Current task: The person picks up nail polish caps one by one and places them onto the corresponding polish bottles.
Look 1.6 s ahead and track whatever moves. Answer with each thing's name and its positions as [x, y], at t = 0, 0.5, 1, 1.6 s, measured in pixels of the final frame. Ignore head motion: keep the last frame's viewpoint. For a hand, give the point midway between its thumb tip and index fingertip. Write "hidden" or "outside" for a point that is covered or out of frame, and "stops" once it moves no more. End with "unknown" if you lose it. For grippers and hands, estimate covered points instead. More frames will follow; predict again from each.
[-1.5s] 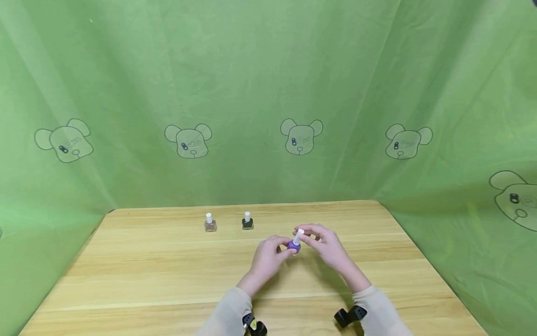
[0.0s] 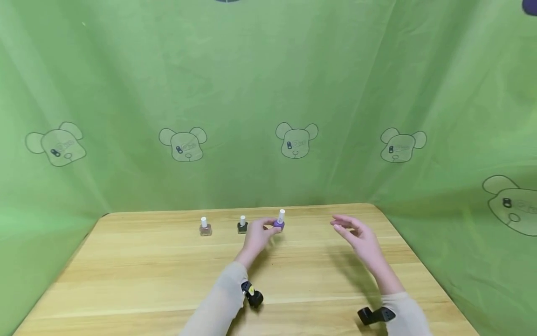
right hand: [347, 220] [362, 225] [372, 231] [364, 229]

